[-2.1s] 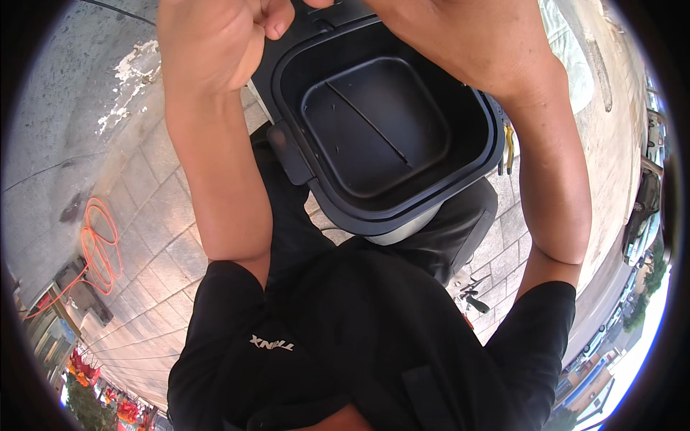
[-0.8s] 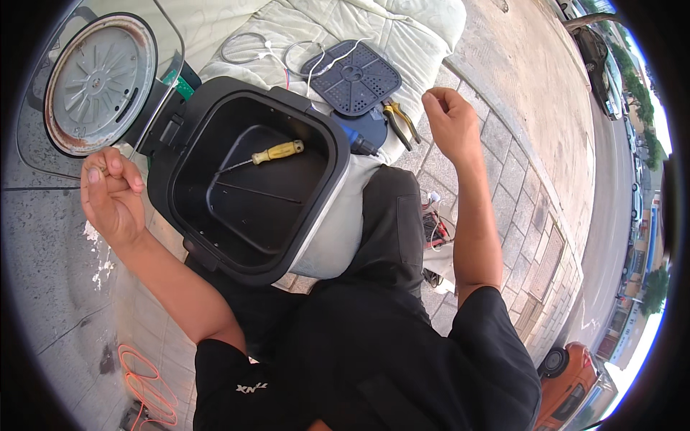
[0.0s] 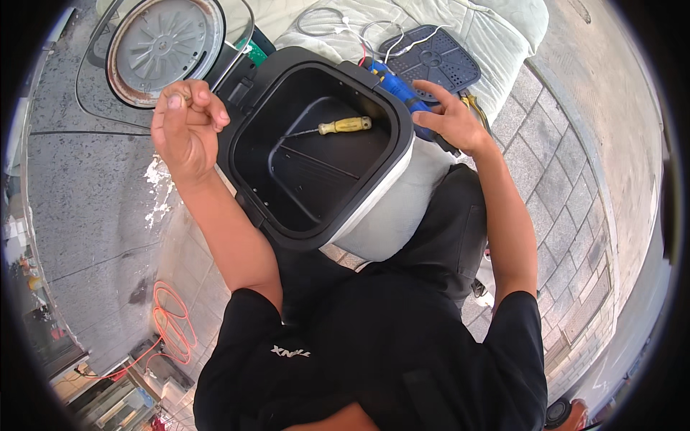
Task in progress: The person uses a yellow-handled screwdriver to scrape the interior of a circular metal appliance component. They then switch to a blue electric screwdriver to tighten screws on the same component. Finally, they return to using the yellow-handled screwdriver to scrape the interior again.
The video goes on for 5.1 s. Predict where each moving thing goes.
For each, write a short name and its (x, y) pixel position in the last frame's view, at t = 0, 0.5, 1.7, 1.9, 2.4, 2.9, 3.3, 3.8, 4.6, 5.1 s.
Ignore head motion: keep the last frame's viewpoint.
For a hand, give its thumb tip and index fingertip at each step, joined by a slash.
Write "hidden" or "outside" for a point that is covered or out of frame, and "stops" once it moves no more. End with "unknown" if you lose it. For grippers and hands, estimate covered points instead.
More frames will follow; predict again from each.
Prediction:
blue electric screwdriver: (411, 105) (571, 191) (552, 243) (548, 257) (497, 291) (370, 331) (343, 334) (344, 334) (346, 325) (366, 341)
long metal screwdriver bit: (320, 163) (320, 163) hidden hidden (314, 142) (275, 227) (259, 261) (208, 275) (217, 265) (299, 326)
left hand: (169, 97)/(189, 93) (204, 114)/(211, 110) (317, 142)/(311, 148) (322, 146)/(319, 149) (313, 139)/(311, 153) (276, 198)/(289, 202) (259, 235)/(273, 220) (204, 247)/(217, 230) (233, 247)/(248, 224) (314, 313)/(328, 286)
right hand: (418, 117)/(417, 90) (566, 255)/(580, 129) (564, 232)/(535, 188) (561, 243)/(533, 196) (518, 252)/(487, 213) (379, 296)/(372, 273) (356, 307)/(352, 283) (351, 316)/(348, 294) (344, 308)/(343, 287) (368, 324)/(362, 294)

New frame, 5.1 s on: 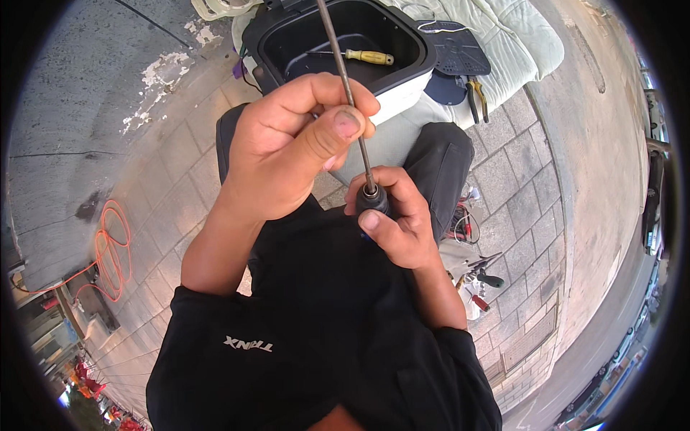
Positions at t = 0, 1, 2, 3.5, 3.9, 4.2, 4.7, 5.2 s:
blue electric screwdriver: (372, 209) (432, 221) (436, 227) (424, 216) (428, 214) (429, 231) (425, 224) (426, 226)
long metal screwdriver bit: (347, 92) (385, 115) (405, 117) (411, 113) (419, 106) (432, 107) (433, 105) (453, 109)
left hand: (347, 116)/(364, 105) (362, 94)/(384, 94) (419, 145)/(418, 136) (450, 190)/(431, 176) (446, 179)/(435, 172) (447, 172)/(444, 178) (444, 161)/(438, 171) (454, 161)/(445, 168)
right hand: (360, 218)/(361, 182) (415, 231)/(429, 187) (419, 235)/(423, 212) (403, 224)/(411, 199) (412, 217)/(423, 189) (432, 206)/(425, 191) (421, 205)/(432, 185) (420, 208)/(440, 184)

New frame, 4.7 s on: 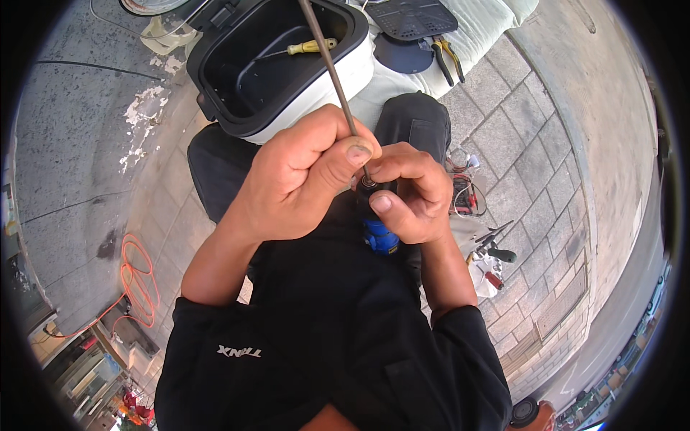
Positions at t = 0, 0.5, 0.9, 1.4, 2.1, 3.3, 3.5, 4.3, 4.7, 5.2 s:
blue electric screwdriver: (376, 219) (380, 219) (382, 218) (383, 216) (378, 215) (373, 203) (372, 201) (375, 207) (375, 209) (362, 192)
long metal screwdriver bit: (337, 86) (366, 82) (373, 79) (379, 77) (370, 76) (330, 69) (331, 66) (336, 74) (337, 78) (297, 58)
left hand: (362, 148)/(367, 159) (377, 144)/(378, 153) (384, 142)/(383, 148) (387, 137)/(387, 146) (379, 135)/(372, 144) (350, 120)/(345, 130) (349, 116)/(343, 126) (352, 135)/(347, 139) (352, 133)/(346, 139) (323, 99)/(327, 115)
right hand: (369, 198)/(375, 174) (372, 200)/(387, 169) (379, 198)/(395, 171) (382, 197)/(397, 167) (382, 186)/(392, 171) (349, 201)/(352, 174) (349, 197)/(353, 175) (351, 211)/(357, 181) (350, 214)/(356, 179) (352, 228)/(366, 191)

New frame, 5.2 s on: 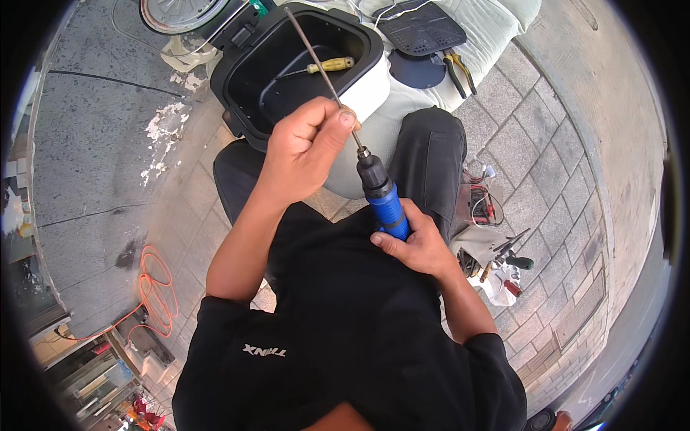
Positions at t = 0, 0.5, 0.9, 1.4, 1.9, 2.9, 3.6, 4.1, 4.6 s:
blue electric screwdriver: (385, 205) (378, 201) (385, 216) (423, 222) (424, 234) (403, 247) (398, 248) (394, 244) (392, 244)
long metal screwdriver bit: (325, 78) (307, 75) (292, 88) (366, 65) (359, 97) (310, 146) (306, 146) stops
left hand: (349, 116)/(353, 131) (330, 113)/(337, 126) (279, 141)/(325, 135) (283, 109)/(298, 74) (279, 107)/(288, 89) (228, 90)/(218, 70) (228, 91)/(217, 75) (228, 95)/(232, 80) (228, 98)/(229, 91)
right hand: (375, 239)/(388, 204) (364, 237)/(388, 198) (364, 245)/(387, 197) (406, 273)/(412, 217) (411, 278)/(414, 226) (403, 291)/(399, 244) (401, 291)/(394, 249) (398, 289)/(391, 241) (394, 286)/(388, 247)

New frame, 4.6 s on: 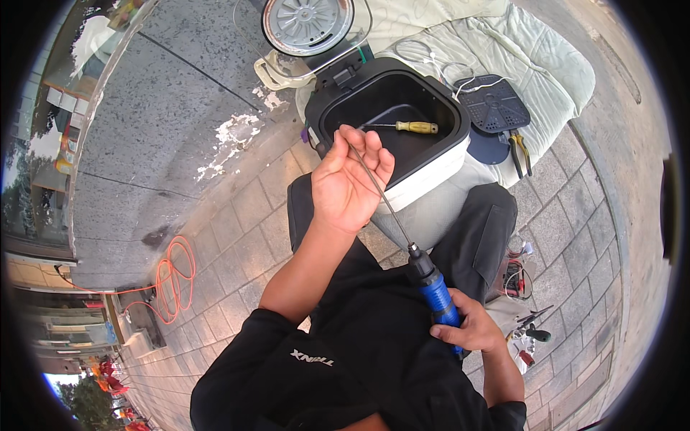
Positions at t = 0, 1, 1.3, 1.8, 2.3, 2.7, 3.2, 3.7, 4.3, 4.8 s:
blue electric screwdriver: (438, 297) (414, 274) (415, 275) (430, 265) (444, 191) (448, 137) (449, 138) (450, 113) (457, 99) (460, 99)
long metal screwdriver bit: (382, 195) (373, 173) (377, 174) (383, 163) (378, 67) (370, 36) (369, 33) (374, 28) stops
left hand: (336, 136)/(344, 131) (331, 103)/(336, 103) (332, 103)/(337, 103) (340, 102)/(350, 94) (343, 23)/(352, 18) (339, 11)/(347, 5) (338, 7)/outside (339, 18)/(328, 7) outside outside
right hand: (432, 334)/(433, 299) (421, 317)/(439, 293) (420, 320)/(440, 297) (422, 303)/(440, 273) (449, 226)/(444, 208) (452, 162)/(452, 156) (455, 168)/(452, 156) (460, 141)/(452, 130) (475, 123)/(466, 120) (478, 121)/(470, 120)

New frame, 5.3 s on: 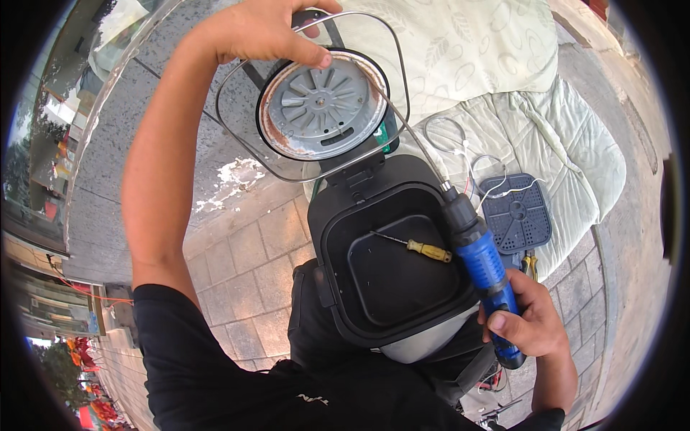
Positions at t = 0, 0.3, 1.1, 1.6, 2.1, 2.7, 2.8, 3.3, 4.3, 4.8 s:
blue electric screwdriver: (484, 272) (485, 271) (498, 285) (496, 296) (511, 319) (521, 321) (524, 321) (505, 336) (441, 371) (446, 369)
long metal screwdriver bit: (409, 130) (409, 130) (412, 127) (411, 141) (496, 171) (533, 178) (535, 177) (515, 177) (382, 263) (378, 267)
right hand: (489, 322)/(486, 288) (493, 319)/(487, 287) (516, 332)/(497, 316) (505, 354)/(497, 317) (519, 366)/(497, 330) (530, 365)/(501, 329) (532, 365)/(503, 328) (514, 374)/(490, 338) (445, 406)/(439, 374) (451, 402)/(444, 372)

